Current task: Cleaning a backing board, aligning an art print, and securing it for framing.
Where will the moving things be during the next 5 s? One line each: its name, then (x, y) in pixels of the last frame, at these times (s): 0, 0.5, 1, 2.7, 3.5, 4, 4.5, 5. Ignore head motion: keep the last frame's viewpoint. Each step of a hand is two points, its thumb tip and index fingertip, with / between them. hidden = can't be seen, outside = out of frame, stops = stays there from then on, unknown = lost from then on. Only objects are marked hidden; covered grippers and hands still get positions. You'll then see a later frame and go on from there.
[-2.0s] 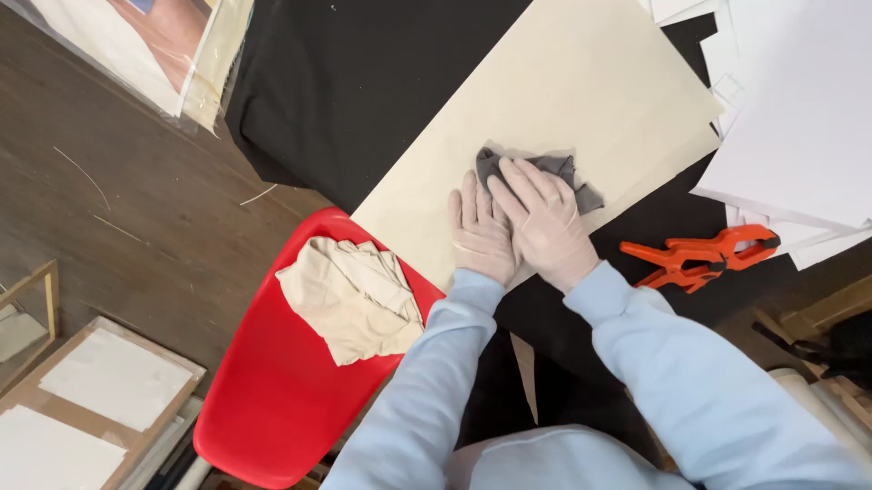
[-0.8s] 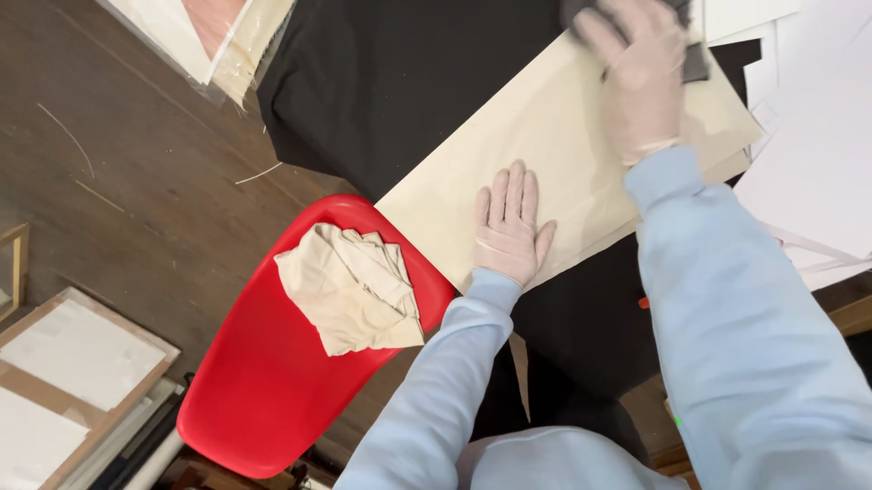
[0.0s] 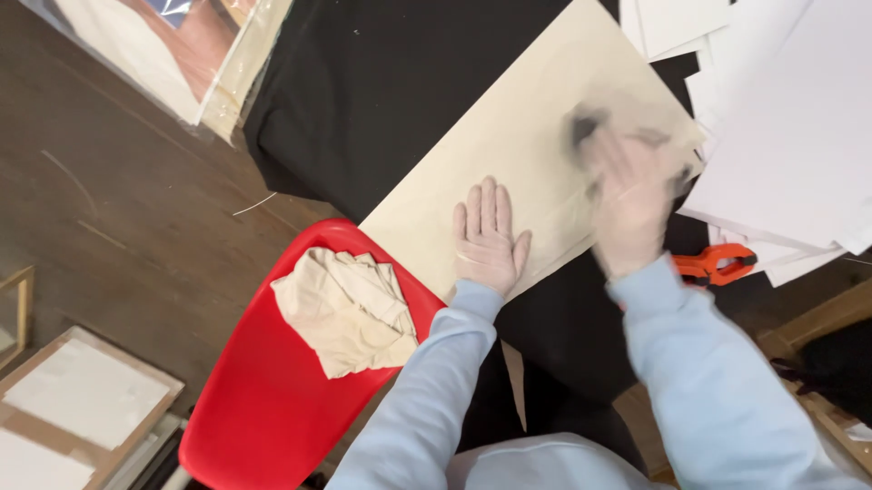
dark gray cloth: (620, 147) (680, 123) (659, 166) (557, 233) (568, 223) (579, 213) (439, 214) (457, 244)
left hand: (526, 230)/(495, 183) (530, 233)/(499, 186) (531, 229)/(501, 181) (635, 116)/(651, 51) (628, 136)/(669, 55) (596, 270)/(591, 223) (588, 285)/(573, 233) (567, 288)/(560, 242)
right hand: (594, 151)/(592, 124) (678, 138)/(670, 109) (669, 178)/(664, 150) (505, 249)/(498, 235) (439, 282)/(439, 252) (590, 257)/(548, 252) (451, 272)/(417, 271) (457, 299)/(423, 287)

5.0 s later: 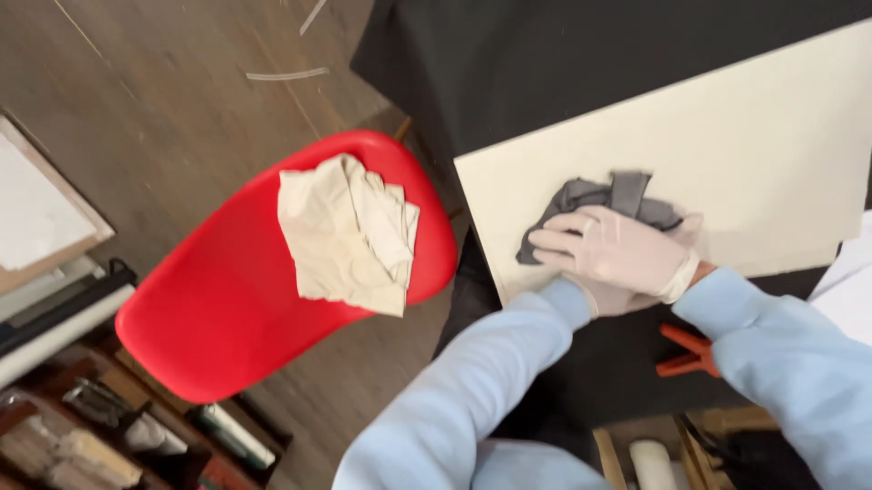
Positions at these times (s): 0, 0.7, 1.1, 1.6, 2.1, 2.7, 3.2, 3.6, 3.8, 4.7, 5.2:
dark gray cloth: (599, 207) (623, 153) (655, 141) (823, 26) outside outside outside outside outside outside outside
folded cream paper sheet: (681, 170) (681, 170) (681, 170) (681, 170) (681, 170) (681, 170) (659, 159) outside outside outside outside
lilac print with yellow cat: hidden hidden hidden hidden hidden hidden hidden (804, 181) (804, 181) (701, 216) (718, 232)
left hand: (662, 295)/(671, 247) (659, 293)/(647, 246) (663, 278)/(661, 247) (675, 260)/(693, 191) (672, 264)/(687, 195) (692, 177)/(726, 108) (666, 88)/(697, 68) outside outside (609, 164)/(622, 125) (591, 169)/(607, 152)
right hand: (570, 264)/(536, 239) (599, 210)/(557, 192) (621, 187)/(583, 167) (754, 87)/(736, 56) (778, 90)/(780, 44) outside outside outside outside (693, 306)/(693, 285) (730, 328)/(747, 308)

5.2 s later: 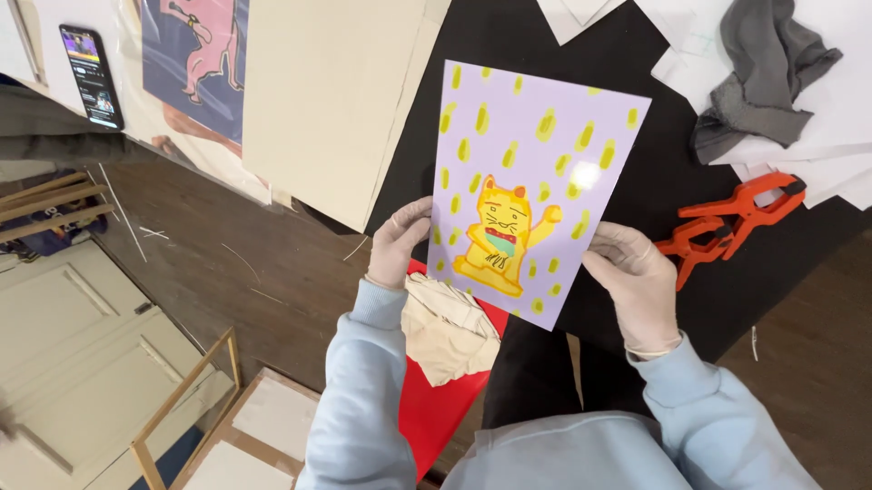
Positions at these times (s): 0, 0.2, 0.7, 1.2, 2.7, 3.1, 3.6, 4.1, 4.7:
lilac print with yellow cat: (529, 193) (526, 200) (526, 207) (520, 212) (495, 241) (480, 293) (445, 283) (420, 256) (450, 290)
left hand: (428, 225)/(433, 204) (422, 234)/(429, 213) (420, 248)/(430, 228) (418, 254)/(431, 234) (413, 287)/(415, 271) (405, 306)/(410, 291) (382, 310)/(389, 263) (324, 328)/(293, 263) (329, 329)/(353, 318)
right hand: (586, 255)/(590, 228) (593, 256)/(595, 224) (601, 248)/(607, 204) (599, 248)/(605, 203) (603, 282)/(604, 234) (599, 383)/(596, 331) (558, 352)/(546, 280) (594, 278)/(579, 231) (607, 308)/(594, 281)

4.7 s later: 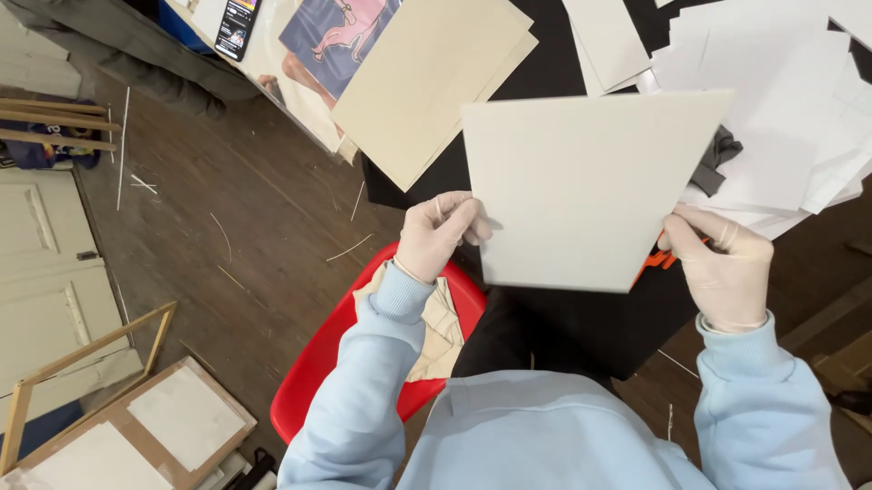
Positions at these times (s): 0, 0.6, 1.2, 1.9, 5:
lilac print with yellow cat: (575, 193) (577, 196) (560, 221) (535, 48) outside
left hand: (472, 205)/(483, 207) (470, 207)/(480, 208) (455, 194)/(479, 186) (432, 78)/(438, 38) outside
right hand: (670, 222)/(665, 208) (667, 227)/(663, 215) (682, 225)/(657, 213) (587, 86)/(611, 40) outside

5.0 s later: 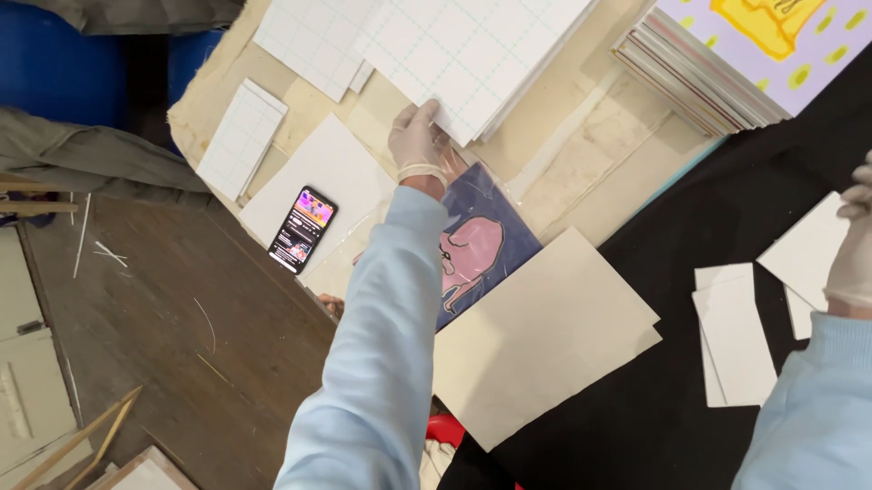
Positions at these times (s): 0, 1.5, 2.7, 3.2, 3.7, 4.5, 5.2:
white board with green grid: (470, 34) (764, 230) outside outside outside stops
left hand: (431, 101)/(421, 101) (595, 341)/(591, 300) outside/(547, 458) (497, 484)/(522, 457) outside outside/(559, 483) (524, 489)/(557, 481)
right hand: outside/(856, 185) (759, 326)/(760, 271) outside outside outside outside outside

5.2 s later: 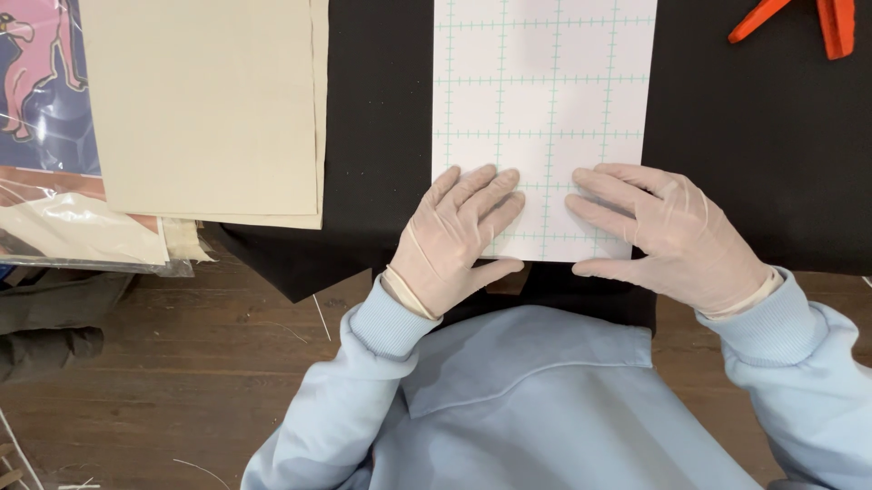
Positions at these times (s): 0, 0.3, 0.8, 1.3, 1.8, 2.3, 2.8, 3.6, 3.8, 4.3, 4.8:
left hand: (514, 267)/(517, 195) (514, 265)/(517, 193) (514, 265)/(520, 192) (513, 266)/(518, 193) (523, 267)/(516, 197) (517, 268)/(512, 196) (451, 268)/(476, 197) (462, 277)/(474, 196) (463, 276)/(475, 197) (468, 273)/(472, 198) (468, 269)/(473, 199)
right hand: (585, 271)/(577, 206) (587, 266)/(577, 202) (596, 272)/(579, 201) (597, 274)/(577, 204) (557, 268)/(568, 198) (557, 266)/(566, 201) (481, 279)/(492, 201) (481, 261)/(490, 198) (495, 264)/(499, 207) (504, 266)/(512, 206) (542, 248)/(535, 208)

